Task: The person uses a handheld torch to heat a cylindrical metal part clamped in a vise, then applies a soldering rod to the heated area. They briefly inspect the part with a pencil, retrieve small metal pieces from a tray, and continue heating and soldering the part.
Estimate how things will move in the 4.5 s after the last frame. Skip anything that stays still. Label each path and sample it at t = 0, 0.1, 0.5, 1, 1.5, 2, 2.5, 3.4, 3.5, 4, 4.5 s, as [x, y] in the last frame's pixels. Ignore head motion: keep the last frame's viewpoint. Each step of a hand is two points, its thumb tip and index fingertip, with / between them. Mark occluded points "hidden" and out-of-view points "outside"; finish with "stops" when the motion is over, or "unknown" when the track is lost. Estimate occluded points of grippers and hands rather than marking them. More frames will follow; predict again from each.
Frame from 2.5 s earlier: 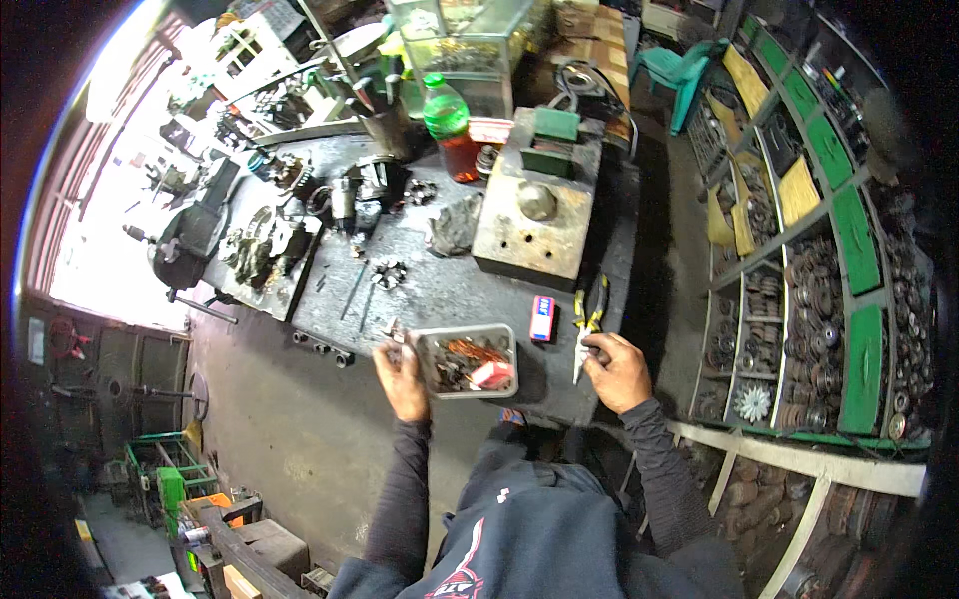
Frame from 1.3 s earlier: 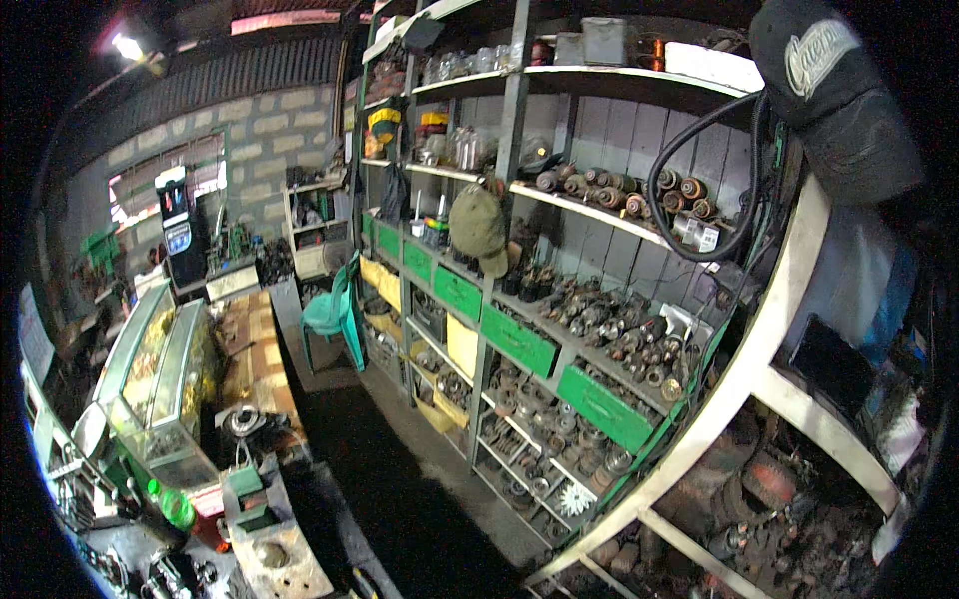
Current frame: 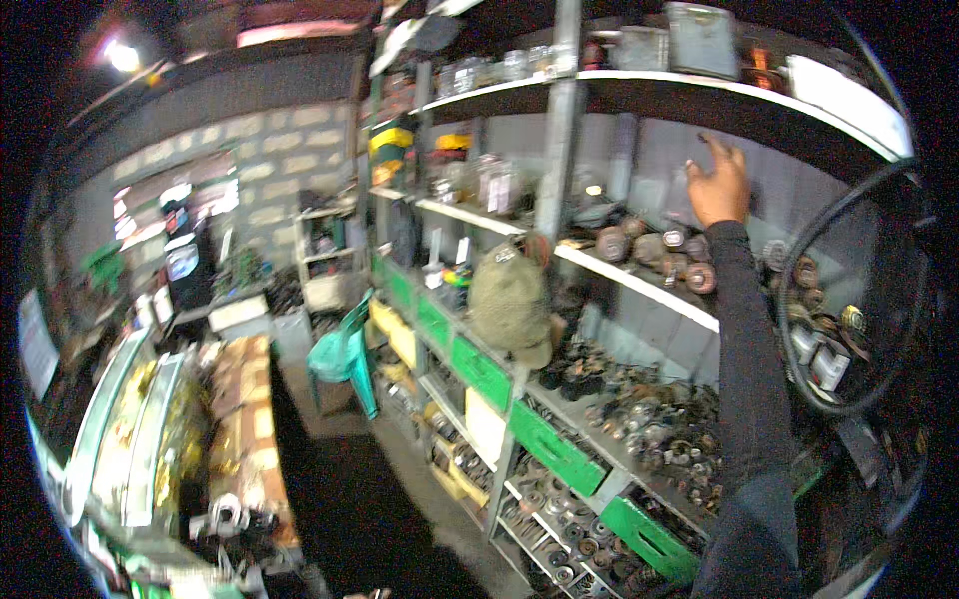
right hand: [692, 165]/[703, 137] [641, 165]/[657, 129] [343, 570]/[317, 543] unknown

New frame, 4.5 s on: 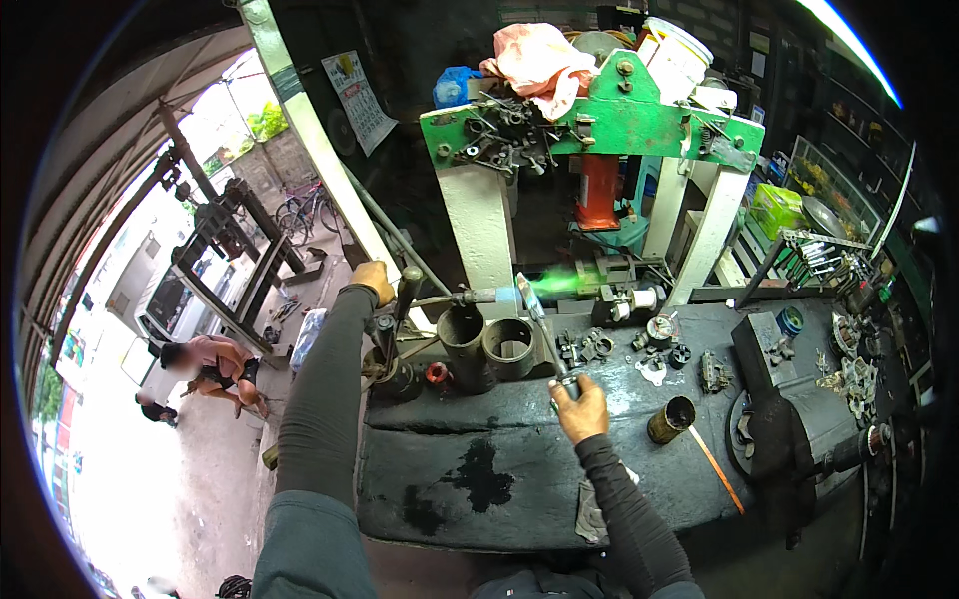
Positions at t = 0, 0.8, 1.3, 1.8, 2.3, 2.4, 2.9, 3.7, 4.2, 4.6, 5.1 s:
large soldering iron: [547, 340] [561, 344] [641, 382] [698, 412] [750, 447] [767, 482] [866, 537] [895, 511] [895, 506] hidden [906, 479]
short solder rod: hidden hidden hidden hidden [514, 505] [562, 512] [791, 511] [840, 487] [843, 485] [834, 485] [799, 501]
left hand: [389, 286]/[381, 279] [387, 306]/[387, 292] [381, 282]/[377, 277] [387, 339]/[374, 335] [513, 518]/[511, 505] [559, 527]/[557, 514] [784, 523]/[781, 515] [831, 498]/[831, 487] [836, 494]/[835, 483] [826, 496]/[824, 488] [793, 508]/[793, 500]
right hand: [548, 385]/[565, 389] [567, 381]/[578, 388] [654, 424]/[674, 414] [712, 409]/[711, 392] [750, 467]/[761, 461] [756, 510]/[757, 511] [851, 569]/[864, 549] unknown

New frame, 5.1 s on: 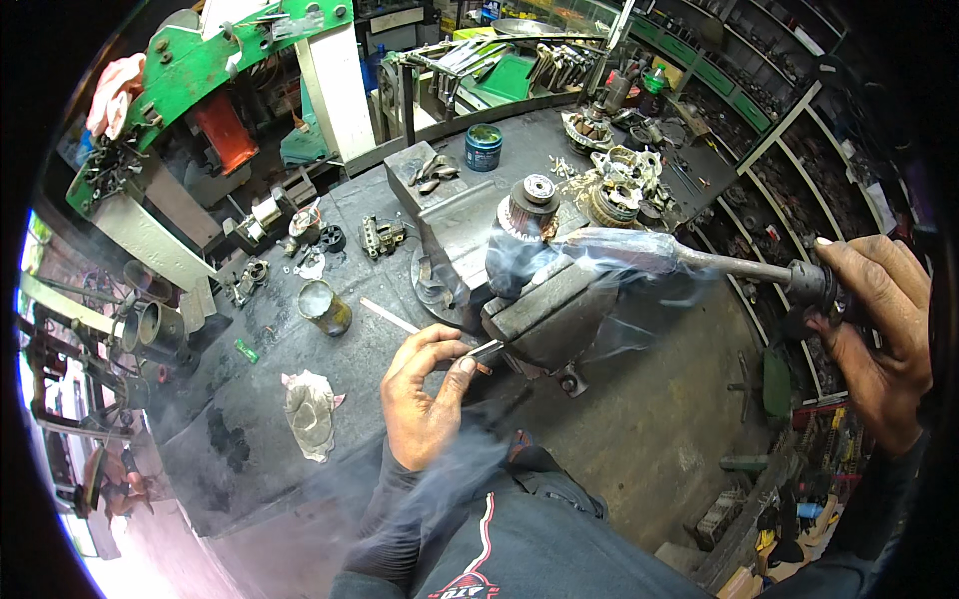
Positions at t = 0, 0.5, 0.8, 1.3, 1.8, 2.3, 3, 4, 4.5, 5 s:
large soldering iron: [707, 261] [698, 252] [697, 249] [698, 242] [697, 244] [699, 249] [697, 250] [693, 247] [707, 281] [693, 285]
short solder rod: [481, 350] [469, 359] [468, 363] [466, 366] [466, 366] [469, 365] [470, 365] [491, 347] [518, 308] [527, 296]
left hand: [470, 364]/[466, 351] [454, 371]/[453, 359] [458, 375]/[453, 365] [458, 378]/[452, 368] [457, 379]/[452, 370] [457, 376]/[451, 369] [456, 376]/[452, 368] [480, 361]/[472, 353] [507, 328]/[497, 318] [514, 316]/[505, 305]
right hand: [837, 326]/[828, 245] [841, 319]/[826, 233] [850, 308]/[833, 223] [859, 294]/[828, 209] [860, 295]/[830, 214] [863, 310]/[837, 228] [857, 298]/[830, 223] [852, 293]/[826, 217] [834, 323]/[822, 254] [818, 313]/[805, 250]

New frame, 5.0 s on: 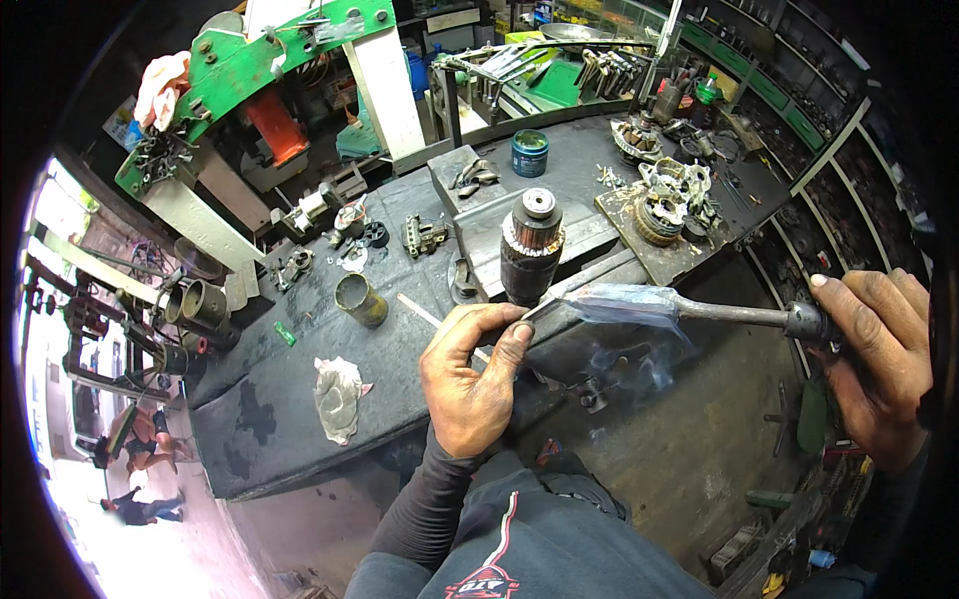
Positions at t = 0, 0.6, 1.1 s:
large soldering iron: [707, 311] [716, 266] [708, 255]
short solder rod: [538, 308] [515, 317] [504, 331]
left hand: [523, 327]/[515, 316] [507, 336]/[500, 327] [495, 349]/[490, 338]
right hand: [844, 356]/[831, 282] [857, 325]/[845, 237] [856, 307]/[831, 215]

